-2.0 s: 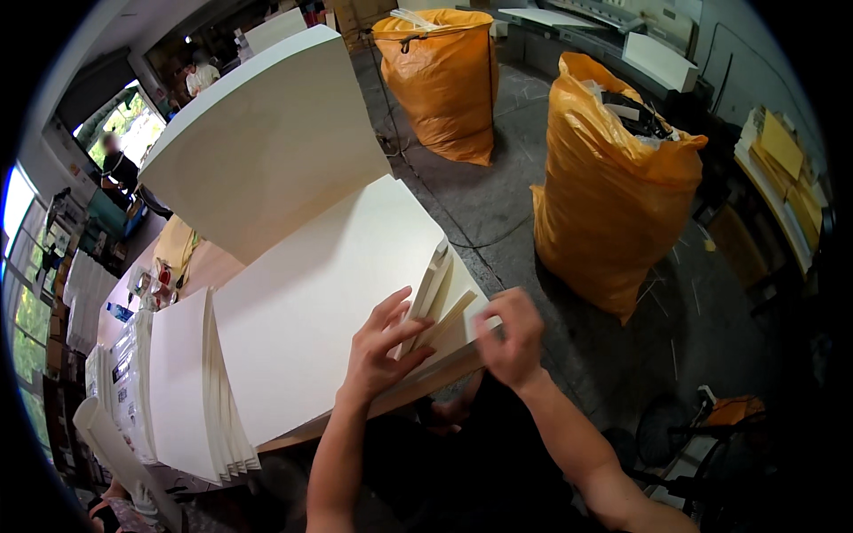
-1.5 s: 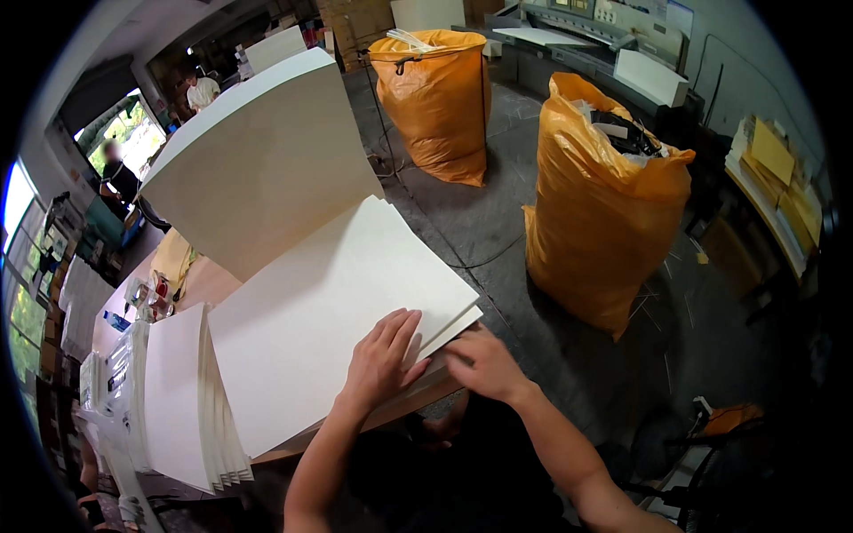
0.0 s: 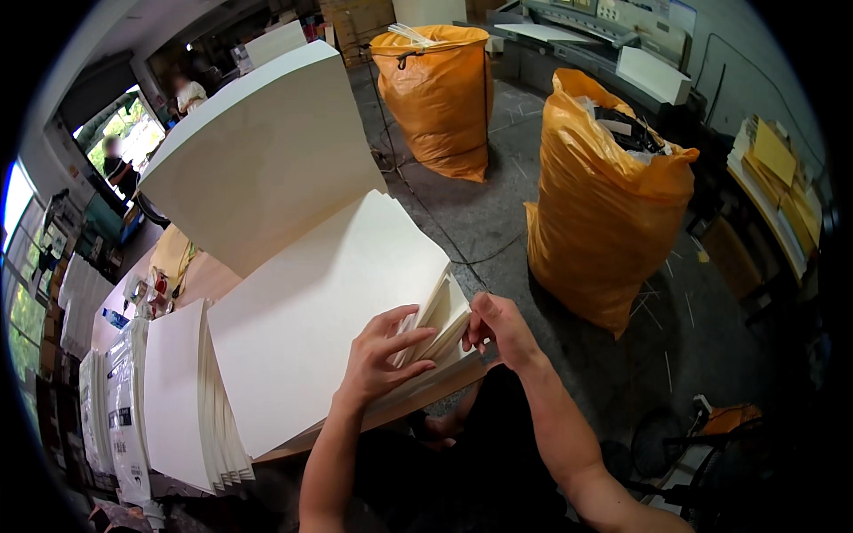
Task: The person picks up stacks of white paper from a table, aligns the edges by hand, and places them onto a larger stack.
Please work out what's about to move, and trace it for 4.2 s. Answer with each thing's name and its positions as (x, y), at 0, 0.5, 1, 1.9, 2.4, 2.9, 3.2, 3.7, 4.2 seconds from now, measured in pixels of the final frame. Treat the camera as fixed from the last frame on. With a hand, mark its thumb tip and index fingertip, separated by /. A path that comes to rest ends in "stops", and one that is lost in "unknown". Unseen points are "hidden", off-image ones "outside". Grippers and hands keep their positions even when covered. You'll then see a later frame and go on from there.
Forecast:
left hand: (426, 360)/(432, 330) (428, 358)/(437, 333) (429, 364)/(434, 333) (429, 360)/(436, 333) (430, 362)/(437, 335) (433, 369)/(456, 344) (430, 362)/(444, 324) (432, 347)/(430, 304) (420, 339)/(442, 323)
right hand: (478, 296)/(477, 327) (461, 300)/(467, 325) (465, 301)/(471, 328) (466, 301)/(472, 327) (463, 300)/(468, 325) (449, 375)/(434, 353) (447, 371)/(438, 357) (479, 333)/(500, 335) (464, 307)/(473, 332)

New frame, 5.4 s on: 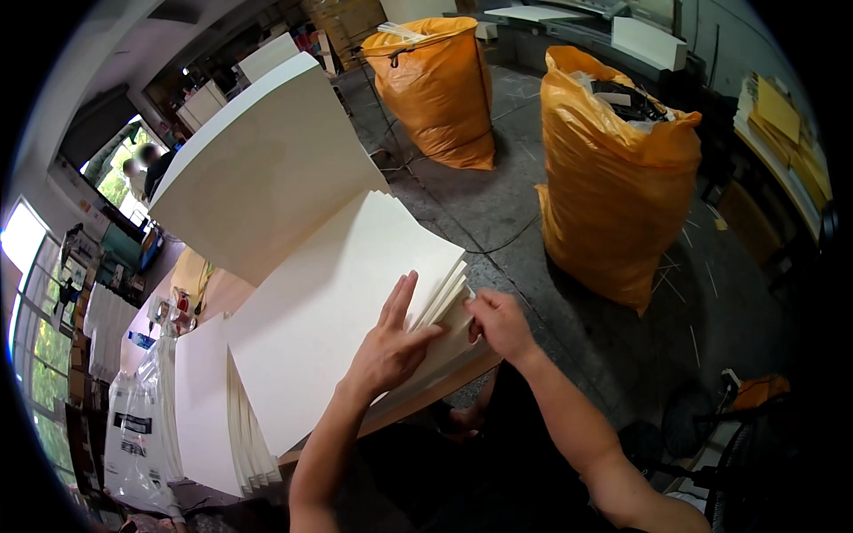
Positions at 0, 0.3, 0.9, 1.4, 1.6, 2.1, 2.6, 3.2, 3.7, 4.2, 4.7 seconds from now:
stack of white paper sheets: (341, 313) (341, 314) (345, 311) (345, 311) (345, 311) (342, 309) (348, 308) (327, 320) (312, 344) (318, 361) (299, 370)
left hand: (423, 343)/(449, 325) (441, 359)/(446, 326) (427, 342)/(444, 323) (426, 343)/(444, 321) (429, 348)/(442, 327) (433, 357)/(443, 326) (437, 356)/(446, 325) (422, 369)/(421, 328) (407, 361)/(398, 358) (312, 452)/(323, 446) (324, 461)/(315, 448)
right hand: (466, 300)/(475, 318) (469, 293)/(472, 315) (467, 293)/(471, 316) (477, 300)/(483, 322) (471, 294)/(475, 315) (487, 307)/(503, 315) (485, 296)/(490, 315) (444, 374)/(439, 349) (479, 311)/(468, 297) (500, 302)/(486, 300) (472, 291)/(469, 288)

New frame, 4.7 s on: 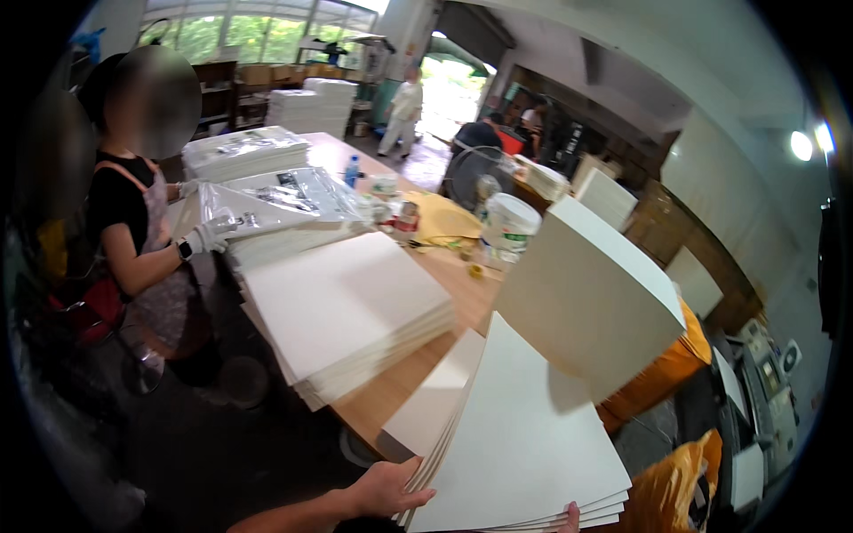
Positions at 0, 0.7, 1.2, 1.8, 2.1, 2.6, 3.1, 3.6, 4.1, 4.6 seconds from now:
stack of white paper sheets: (520, 446) (351, 290) (332, 293) (444, 346) stops
stack of white paper sheets: (440, 397) (440, 397) (440, 397) (527, 445) (537, 449) stops
left hand: (430, 490)/(419, 468) (266, 335)/(274, 327) (247, 337)/(255, 333) (527, 495)/(538, 495) (525, 491)/(538, 492) (523, 516)/(545, 495) (529, 511)/(550, 499) (529, 505)/(550, 498) (529, 503)/(554, 497) (521, 517)/(554, 505)
right hand: (570, 503)/(566, 499) (402, 298)/(403, 302) (437, 381)/(437, 373) (561, 527)/outside (573, 508)/(564, 523) (589, 500)/(579, 515) (591, 496)/(580, 511) (590, 498)/(579, 513) (590, 496)/(579, 514) (529, 527)/(537, 514)

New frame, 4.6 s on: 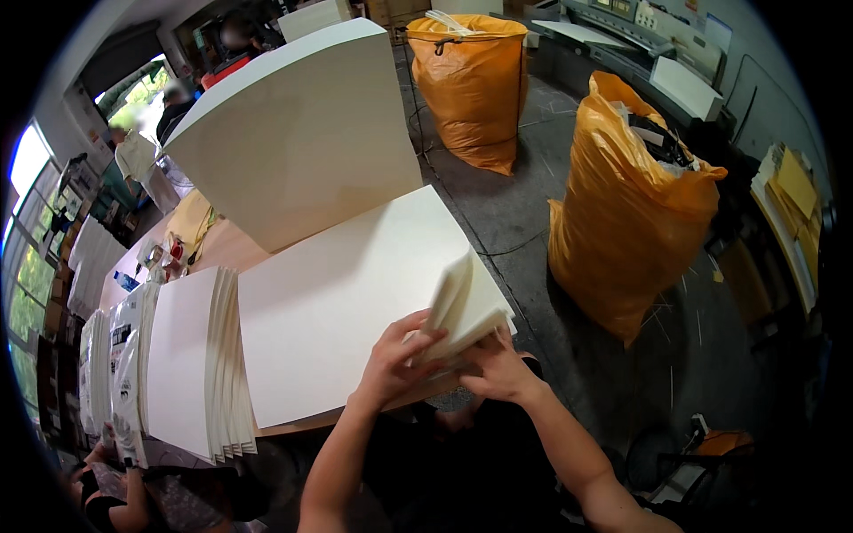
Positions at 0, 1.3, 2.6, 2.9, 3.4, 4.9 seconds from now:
left hand: (442, 366)/(450, 332) (449, 359)/(448, 325) (448, 361)/(443, 329) (442, 357)/(443, 326) (444, 356)/(447, 330) (449, 349)/(454, 305)
right hand: (464, 366)/(457, 346) (487, 289)/(493, 311) (482, 292)/(495, 313) (482, 287)/(493, 314) (480, 290)/(495, 313) (472, 357)/(466, 341)

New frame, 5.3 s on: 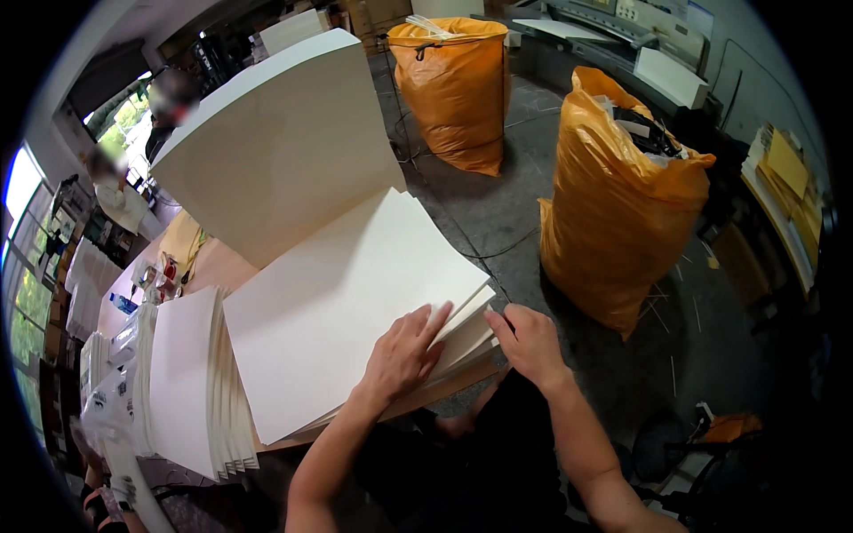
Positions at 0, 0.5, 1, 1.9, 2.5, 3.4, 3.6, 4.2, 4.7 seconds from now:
left hand: (439, 346)/(449, 307) (441, 356)/(448, 327) (435, 357)/(450, 325) (429, 351)/(445, 329) (432, 352)/(447, 332) (446, 366)/(460, 329) (447, 353)/(446, 307) (439, 341)/(438, 297) (439, 354)/(452, 322)
right hand: (486, 323)/(505, 329) (471, 297)/(485, 321) (476, 302)/(486, 326) (470, 310)/(481, 330) (472, 308)/(482, 331) (458, 377)/(444, 356) (464, 364)/(456, 344) (480, 317)/(489, 334) (480, 301)/(488, 322)

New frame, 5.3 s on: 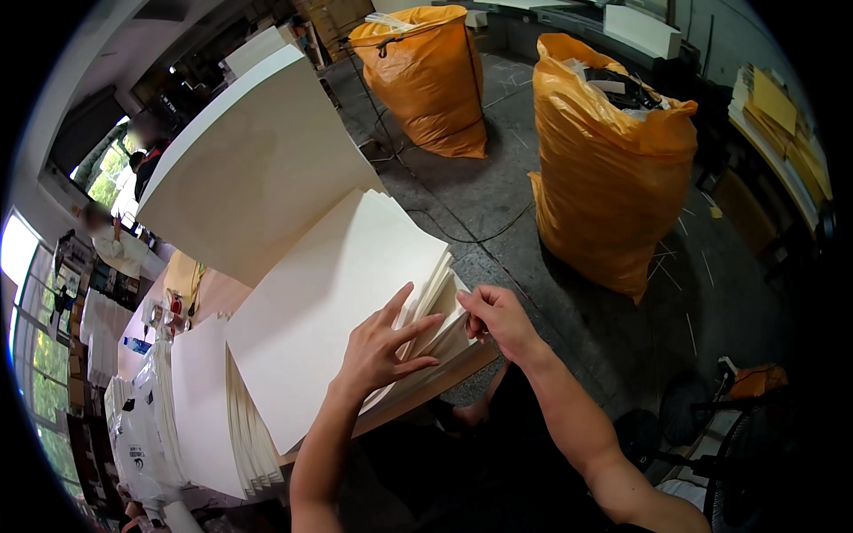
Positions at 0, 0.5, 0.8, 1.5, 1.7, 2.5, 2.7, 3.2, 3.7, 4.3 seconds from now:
stack of white paper sheets: (335, 313) (334, 314) (335, 315) (337, 314) (338, 314) (334, 313) (335, 314) (334, 318) (322, 320) (302, 332)
left hand: (437, 361)/(441, 317) (419, 344)/(445, 328) (439, 358)/(439, 326) (420, 348)/(436, 327) (432, 357)/(439, 328) (431, 359)/(439, 330) (431, 359)/(440, 329) (434, 370)/(442, 326) (425, 361)/(411, 311) (251, 454)/(282, 415)
right hand: (467, 289)/(473, 315) (464, 301)/(477, 322) (462, 291)/(473, 315) (460, 296)/(472, 319) (460, 292)/(471, 315) (462, 291)/(470, 314) (483, 299)/(490, 315) (450, 371)/(439, 354) (439, 332)/(430, 314) (445, 304)/(436, 303)

